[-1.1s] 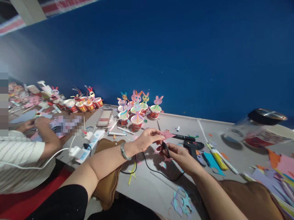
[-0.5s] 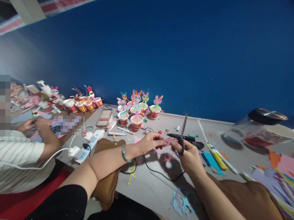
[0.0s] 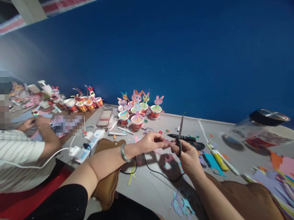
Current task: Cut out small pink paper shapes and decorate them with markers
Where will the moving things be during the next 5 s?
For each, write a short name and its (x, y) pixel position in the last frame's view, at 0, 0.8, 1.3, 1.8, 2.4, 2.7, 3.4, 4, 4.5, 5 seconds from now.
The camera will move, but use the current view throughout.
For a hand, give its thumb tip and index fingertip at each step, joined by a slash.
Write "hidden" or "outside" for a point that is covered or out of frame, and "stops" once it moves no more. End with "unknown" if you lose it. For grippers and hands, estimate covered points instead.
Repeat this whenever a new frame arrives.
black-handled scissors: (179, 138) (167, 146) (167, 145) stops
small pink paper piece: (167, 144) (162, 131) (163, 134) (162, 134) (162, 134) stops
left hand: (171, 144)/(166, 145) (163, 131)/(158, 133) (165, 134)/(160, 136) (165, 135)/(160, 136) (164, 134)/(160, 136) stops
right hand: (168, 144)/(173, 147) (159, 153)/(164, 153) (162, 152)/(164, 153) (162, 153)/(164, 154) stops

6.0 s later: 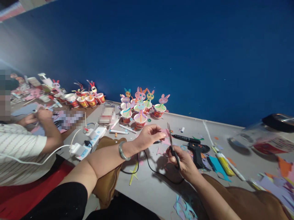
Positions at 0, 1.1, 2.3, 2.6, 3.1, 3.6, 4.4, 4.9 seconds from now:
small pink paper piece: (165, 134) (163, 133) (161, 131) stops

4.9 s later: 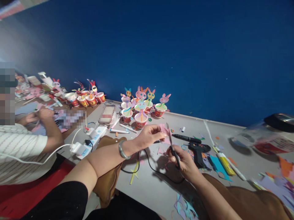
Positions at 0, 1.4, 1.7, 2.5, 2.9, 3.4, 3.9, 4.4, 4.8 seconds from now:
left hand: (168, 134)/(164, 136) (167, 132)/(163, 134) (167, 134)/(163, 135) (170, 134)/(165, 136) (170, 135)/(165, 137) (166, 131)/(163, 135) (165, 129)/(159, 130) (161, 126)/(160, 129) (165, 133)/(163, 134)
right hand: (168, 156)/(171, 159) (167, 155)/(172, 159) (167, 155)/(172, 159) (167, 156)/(171, 159) (166, 155)/(170, 159) (170, 154)/(171, 159) (177, 154)/(175, 158) (167, 155)/(172, 160) (167, 154)/(172, 160)

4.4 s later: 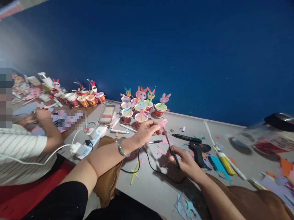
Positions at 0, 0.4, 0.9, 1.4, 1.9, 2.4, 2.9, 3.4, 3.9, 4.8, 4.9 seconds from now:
small pink paper piece: (163, 125) (167, 130) (168, 131) (169, 132) (169, 132) stops
left hand: (162, 126)/(160, 129) (165, 132)/(163, 134) (167, 134)/(165, 136) (168, 134)/(165, 137) (167, 134)/(164, 137) (167, 134)/(164, 137) (166, 134)/(163, 136) (166, 136)/(164, 137) stops

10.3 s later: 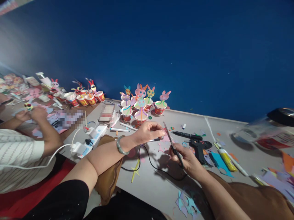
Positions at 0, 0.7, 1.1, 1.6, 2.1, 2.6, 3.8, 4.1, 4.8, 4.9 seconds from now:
black-handled scissors: (172, 144) (172, 145) (181, 147) (185, 139) (179, 139) stops
small pink paper piece: (165, 131) (164, 130) (162, 129) (159, 126) hidden hidden hidden hidden hidden hidden
left hand: (166, 133)/(162, 134) (165, 132)/(162, 133) (164, 128)/(161, 131) (162, 124)/(159, 128) (139, 159)/(137, 155) (139, 158)/(139, 157) (137, 155)/(135, 155) (139, 152)/(137, 152) (141, 142)/(143, 143) (140, 143)/(142, 144)
right hand: (170, 155)/(173, 158) (170, 155)/(174, 158) (185, 159)/(181, 160) (186, 148)/(180, 152) (176, 146)/(174, 150) (173, 146)/(173, 150) stops

